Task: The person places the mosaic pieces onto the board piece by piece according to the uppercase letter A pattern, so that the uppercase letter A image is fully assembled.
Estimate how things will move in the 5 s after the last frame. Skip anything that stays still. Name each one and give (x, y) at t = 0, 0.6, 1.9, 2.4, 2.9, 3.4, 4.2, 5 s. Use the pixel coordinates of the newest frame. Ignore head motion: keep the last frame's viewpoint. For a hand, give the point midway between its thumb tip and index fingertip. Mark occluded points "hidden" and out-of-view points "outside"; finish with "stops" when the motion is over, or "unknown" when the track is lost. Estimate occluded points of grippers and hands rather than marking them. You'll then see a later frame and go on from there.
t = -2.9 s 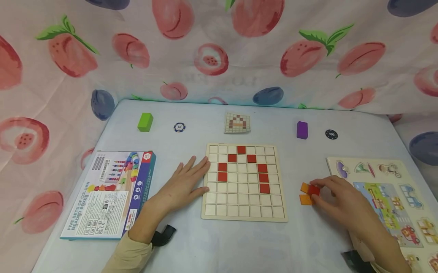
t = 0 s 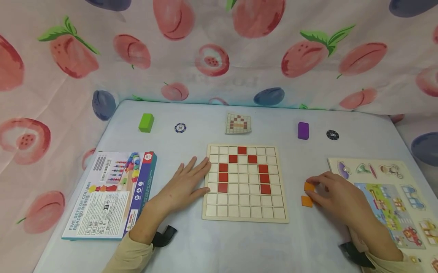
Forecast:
orange square tile: (309, 187) (300, 180) (234, 178) stops
orange square tile: (307, 201) (307, 201) (307, 201) (307, 201) (307, 201) (307, 200) (288, 188) (245, 179)
right hand: (307, 190) (298, 182) (233, 182) (253, 185) (293, 189) (305, 202) (286, 190) (245, 181)

